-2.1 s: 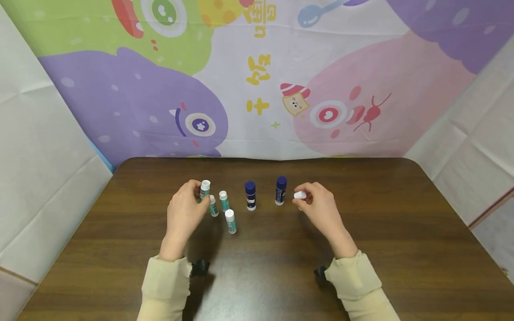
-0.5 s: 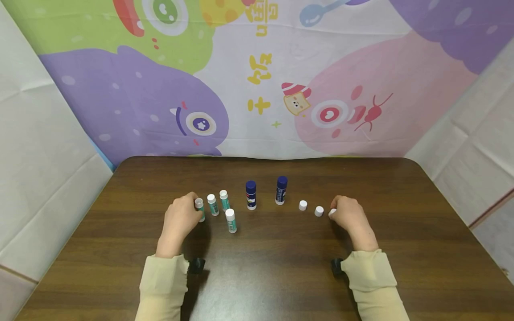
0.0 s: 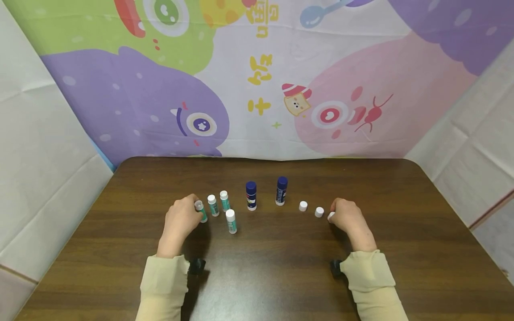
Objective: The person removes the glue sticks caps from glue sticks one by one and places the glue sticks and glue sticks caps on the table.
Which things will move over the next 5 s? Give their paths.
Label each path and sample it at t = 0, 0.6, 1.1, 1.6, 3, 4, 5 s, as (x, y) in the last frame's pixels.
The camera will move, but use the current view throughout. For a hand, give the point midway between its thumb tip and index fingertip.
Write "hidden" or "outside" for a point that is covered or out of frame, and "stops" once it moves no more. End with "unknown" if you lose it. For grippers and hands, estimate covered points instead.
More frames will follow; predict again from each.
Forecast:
green glue stick: (232, 225) (232, 225) (232, 225) (232, 225) (233, 224) (238, 217) (246, 222)
white glue stick cap: (230, 215) (230, 215) (230, 215) (230, 215) (234, 216) (251, 214) (261, 224)
left hand: (199, 206) (201, 206) (204, 198) (220, 203) (230, 223) (240, 216) (247, 220)
right hand: (327, 212) (325, 213) (319, 204) (284, 206) (233, 216) (245, 214) (251, 221)

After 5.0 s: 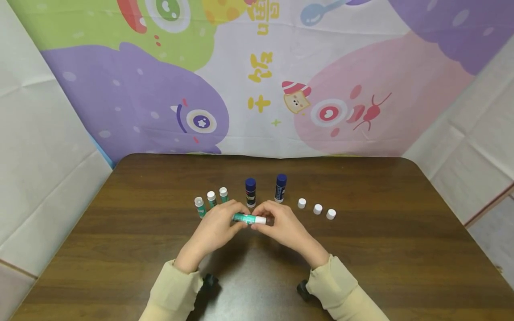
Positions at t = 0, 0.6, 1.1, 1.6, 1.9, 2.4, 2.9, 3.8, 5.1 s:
green glue stick: (245, 218) (243, 217) (244, 218) (230, 211) (220, 204) (192, 197) (181, 208) (186, 215) hidden
white glue stick cap: (260, 220) (261, 219) (264, 218) (287, 212) (299, 210) (330, 207) (344, 212) (344, 219) hidden
left hand: (247, 217) (245, 216) (245, 217) (230, 210) (220, 204) (195, 197) (182, 206) (186, 212) (218, 188)
right hand: (250, 218) (251, 216) (252, 216) (277, 206) (289, 208) (318, 206) (336, 208) (336, 216) (300, 187)

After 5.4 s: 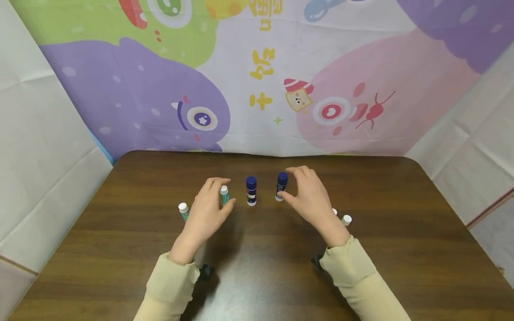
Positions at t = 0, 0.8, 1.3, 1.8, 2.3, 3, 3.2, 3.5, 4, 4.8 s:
dark blue glue stick: (251, 195) (251, 195) (252, 196) (255, 199) (255, 203) stops
dark blue glue stick cap: (251, 182) (251, 182) (251, 183) (257, 190) (260, 195) (274, 198) (277, 200) (278, 202) stops
left hand: (231, 188) (242, 197) (243, 198) (247, 199) (252, 202) (256, 202) (256, 202) (258, 201) (258, 204) (253, 203)
right hand: (279, 182) (249, 180) (247, 183) (252, 190) (255, 195) (264, 197) (267, 198) (269, 200) stops

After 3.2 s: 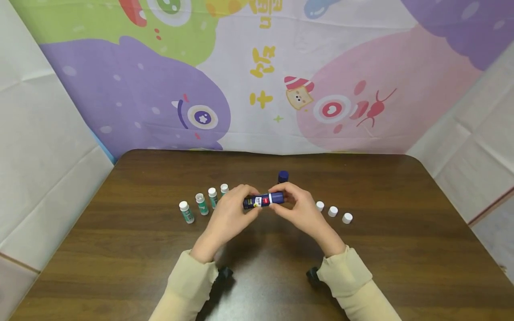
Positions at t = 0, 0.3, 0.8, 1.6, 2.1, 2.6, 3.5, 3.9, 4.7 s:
dark blue glue stick: (256, 202) (257, 201) (259, 205) (258, 204) (241, 197) (235, 200) (232, 202) (233, 201) hidden
dark blue glue stick cap: (277, 198) (279, 200) (279, 203) (280, 203) (302, 197) (306, 205) (304, 213) stops
left hand: (257, 200) (259, 199) (259, 202) (253, 202) (240, 197) (235, 199) (230, 200) (233, 197) (248, 189)
right hand: (267, 197) (269, 198) (269, 202) (270, 201) (290, 196) (297, 202) (297, 209) (299, 206) (281, 177)

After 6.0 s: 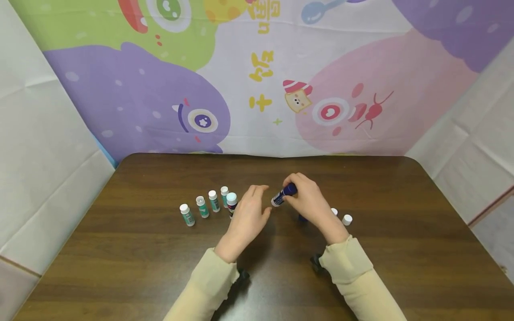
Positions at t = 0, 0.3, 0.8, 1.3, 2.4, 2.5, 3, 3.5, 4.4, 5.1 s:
dark blue glue stick: (279, 198) (276, 202) (274, 203) (273, 207) (270, 208) (270, 208) (270, 209) (270, 207) (247, 207) (231, 204)
dark blue glue stick cap: (290, 189) (292, 193) (289, 199) (288, 203) (285, 206) (285, 206) (285, 207) (291, 203) (306, 205) (310, 215)
left hand: (266, 195) (268, 197) (274, 201) (274, 204) (271, 205) (270, 206) (269, 206) (267, 205) (248, 205) (233, 204)
right hand: (280, 190) (280, 193) (278, 199) (276, 202) (273, 205) (273, 205) (273, 207) (278, 203) (293, 203) (303, 211)

